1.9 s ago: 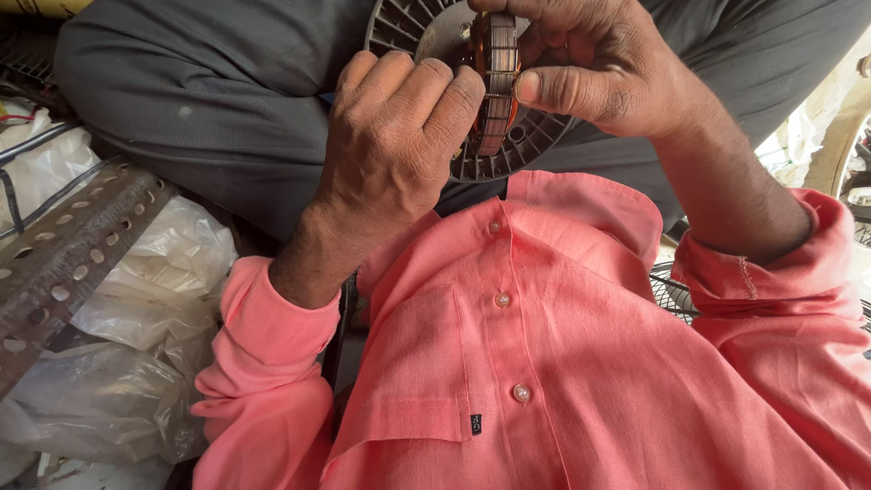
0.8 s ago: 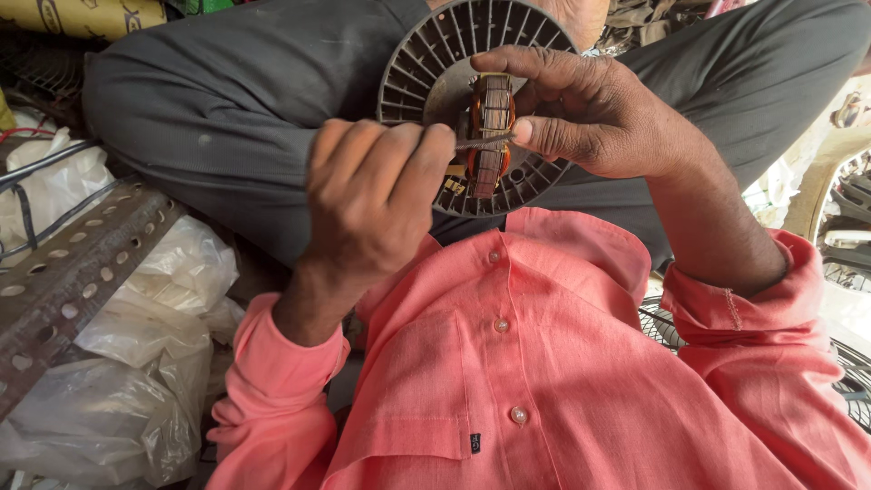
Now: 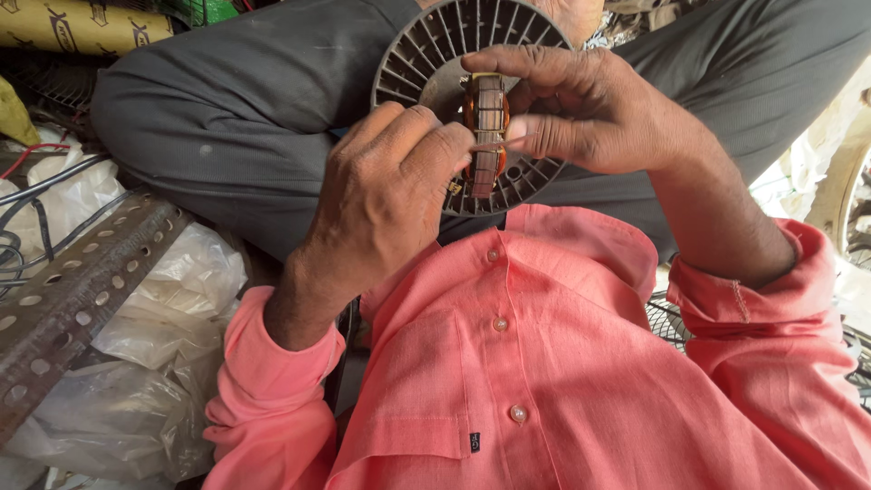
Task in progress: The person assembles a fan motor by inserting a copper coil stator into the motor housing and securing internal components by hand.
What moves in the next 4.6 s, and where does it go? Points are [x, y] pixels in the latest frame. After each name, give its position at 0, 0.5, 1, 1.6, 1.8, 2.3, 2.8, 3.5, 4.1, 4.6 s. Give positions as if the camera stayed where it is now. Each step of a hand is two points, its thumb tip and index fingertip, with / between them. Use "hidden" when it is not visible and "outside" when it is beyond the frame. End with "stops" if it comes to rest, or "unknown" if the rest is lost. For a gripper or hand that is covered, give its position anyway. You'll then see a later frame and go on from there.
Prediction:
flat hacksaw blade piece: [483, 146] [484, 147] [468, 133] [449, 116] [448, 128] [480, 159] [480, 142] [465, 116] [452, 93] [444, 105]
left hand: [458, 152]/[463, 138] [446, 153]/[449, 150] [447, 151]/[448, 144] [458, 133]/[457, 130] [461, 146]/[456, 144] [445, 145]/[444, 149] [451, 150]/[455, 127] [444, 146]/[445, 126] [448, 137]/[439, 122] [469, 139]/[463, 108]
right hand: [515, 139]/[470, 61] [512, 141]/[472, 63] [508, 135]/[470, 70] [506, 156]/[464, 59] [502, 159]/[469, 49] [508, 145]/[472, 67] [507, 153]/[475, 65] [497, 143]/[464, 61] [517, 161]/[470, 61] [512, 143]/[473, 49]

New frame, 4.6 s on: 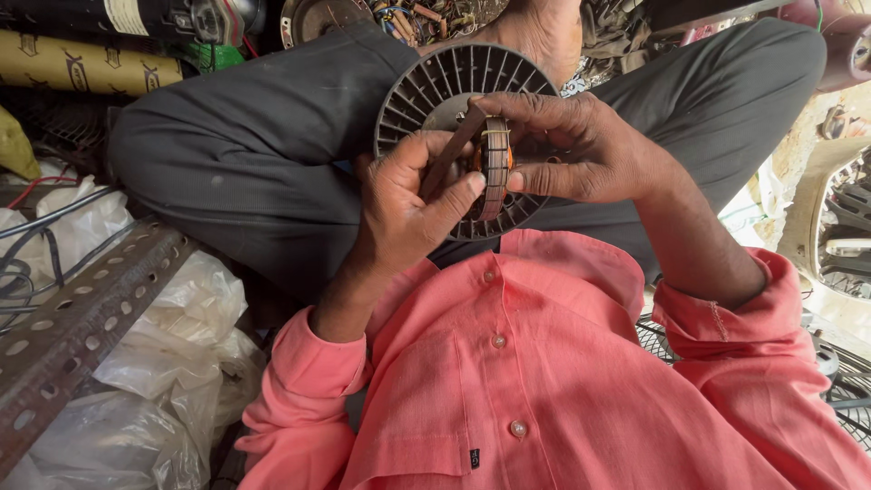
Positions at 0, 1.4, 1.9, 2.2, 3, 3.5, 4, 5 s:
flat hacksaw blade piece: [453, 150] [473, 207] [486, 180] [488, 190] [480, 171] [468, 169] [457, 167] [482, 179]
left hand: [476, 180]/[471, 152] [431, 216]/[439, 195] [451, 183]/[449, 179] [446, 184]/[450, 186] [458, 179]/[459, 157] [466, 184]/[459, 172] [473, 177]/[467, 170] [452, 196]/[454, 168]
right hand: [516, 183]/[481, 102] [510, 183]/[466, 106] [507, 188]/[472, 117] stops

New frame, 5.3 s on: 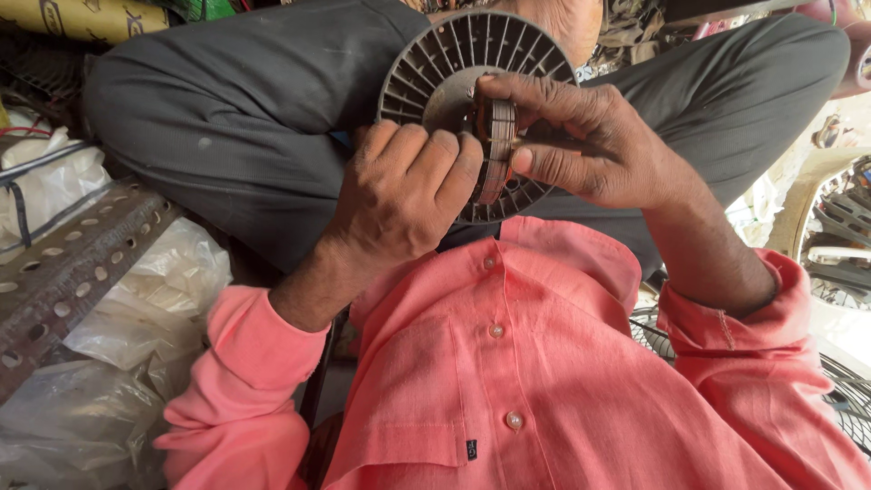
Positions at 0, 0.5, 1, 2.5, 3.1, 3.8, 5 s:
flat hacksaw blade piece: [484, 162] [458, 168] [488, 169] [490, 172] [496, 171] hidden [468, 119]
left hand: [466, 158]/[465, 136] [437, 168]/[439, 156] [455, 170]/[457, 167] [460, 168]/[468, 149] [467, 176]/[469, 148] [472, 166]/[466, 143] [464, 142]/[465, 142]
right hand: [522, 163]/[489, 84] [522, 157]/[496, 75] [514, 166]/[492, 76] [536, 141]/[500, 77] [533, 164]/[499, 77] [523, 152]/[498, 74] [518, 152]/[492, 72]

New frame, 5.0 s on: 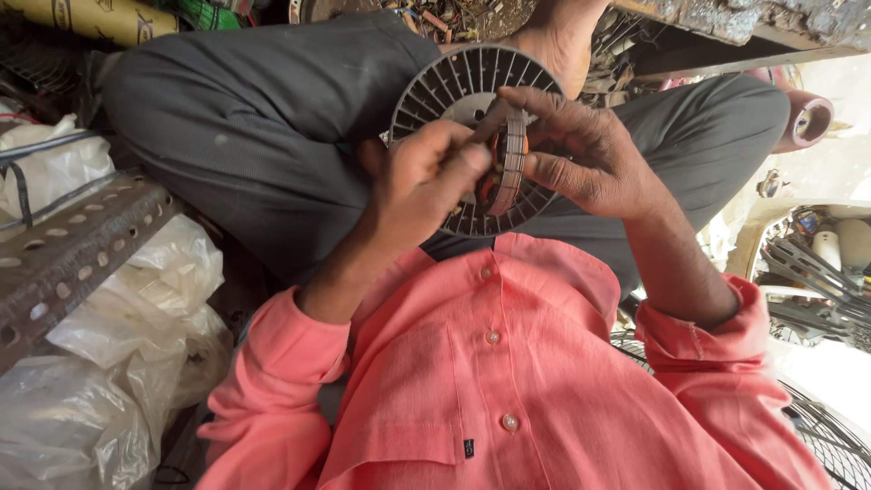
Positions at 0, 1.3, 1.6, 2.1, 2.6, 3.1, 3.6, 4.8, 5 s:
copper coil stator with shaft: [508, 161] [512, 161] [521, 164] [512, 163] [617, 201] [579, 233] [547, 236] [446, 170] [466, 180]
flat hacksaw blade piece: [483, 133] [459, 154] [484, 160] [487, 142] [436, 154] stops
left hand: [477, 154]/[477, 155] [473, 170]/[470, 154] [509, 173]/[498, 163] [501, 162]/[492, 160] [419, 163]/[423, 133] [510, 190]/[513, 153] [556, 209]/[559, 192] [357, 136]/[467, 95] [383, 143]/[469, 116]
right hand: [528, 166]/[507, 93] [529, 200]/[537, 88] [540, 169]/[526, 98] [532, 177]/[516, 102] [658, 180]/[565, 129] [679, 211]/[552, 172] [614, 213]/[508, 181] [524, 224]/[549, 153] [472, 253]/[481, 206]

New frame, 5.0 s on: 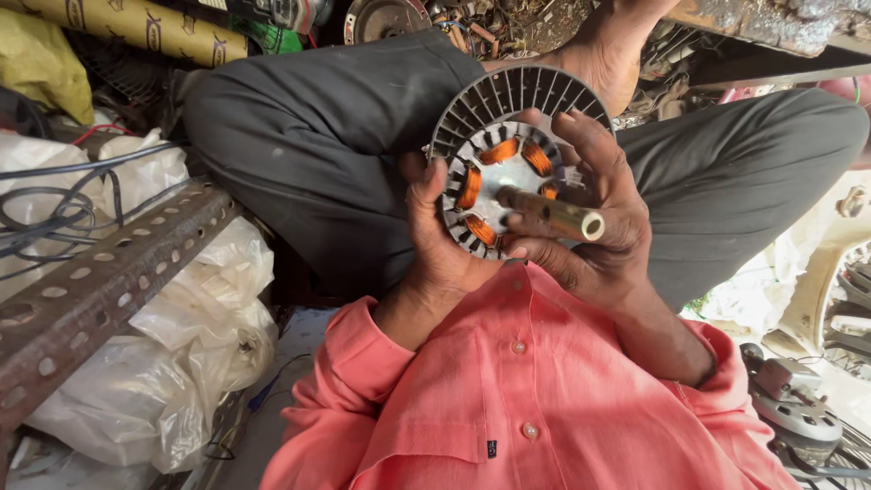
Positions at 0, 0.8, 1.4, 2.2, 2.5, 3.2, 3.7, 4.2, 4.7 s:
copper coil stator with shaft: [504, 191] [493, 201] [502, 217] [537, 203] [534, 168] [532, 178] [529, 214] [515, 197] [536, 173]
left hand: [427, 154]/[511, 129] [422, 157]/[529, 140] [459, 180]/[522, 147] [581, 223]/[558, 158] [593, 202]/[575, 151] [499, 173]/[503, 143] [487, 227]/[493, 216] [446, 174]/[455, 157] [490, 187]/[499, 168]
right hand: [505, 262]/[517, 217] [568, 224]/[584, 179] [513, 223]/[527, 195] [626, 182]/[639, 147] [562, 199]/[578, 153] [582, 210]/[592, 185] [572, 189]/[556, 155] [526, 225]/[534, 190] [518, 203]/[544, 149]

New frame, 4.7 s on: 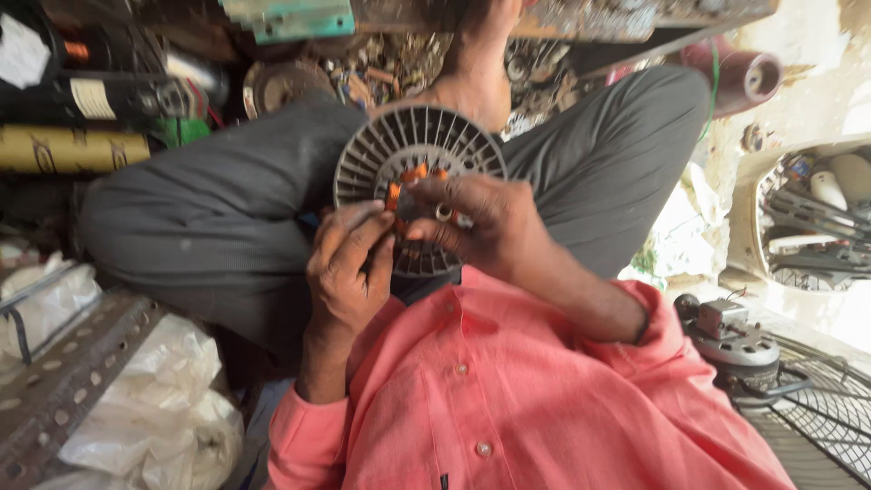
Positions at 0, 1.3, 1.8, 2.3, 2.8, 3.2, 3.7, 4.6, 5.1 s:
copper coil stator with shaft: [426, 207] [445, 224] [432, 222] [430, 230] [442, 221] [443, 228] [434, 227] [486, 250] [476, 246]
small orange and white box: hidden hidden [523, 170] [529, 221] hidden hidden hidden hidden hidden
left hand: [388, 231]/[388, 213] [372, 246]/[366, 227] [446, 239]/[430, 209] [408, 210]/[412, 193] [415, 177]/[420, 159] [432, 239]/[419, 215] [413, 205]/[397, 173] [448, 317]/[430, 282] [420, 286]/[416, 281]

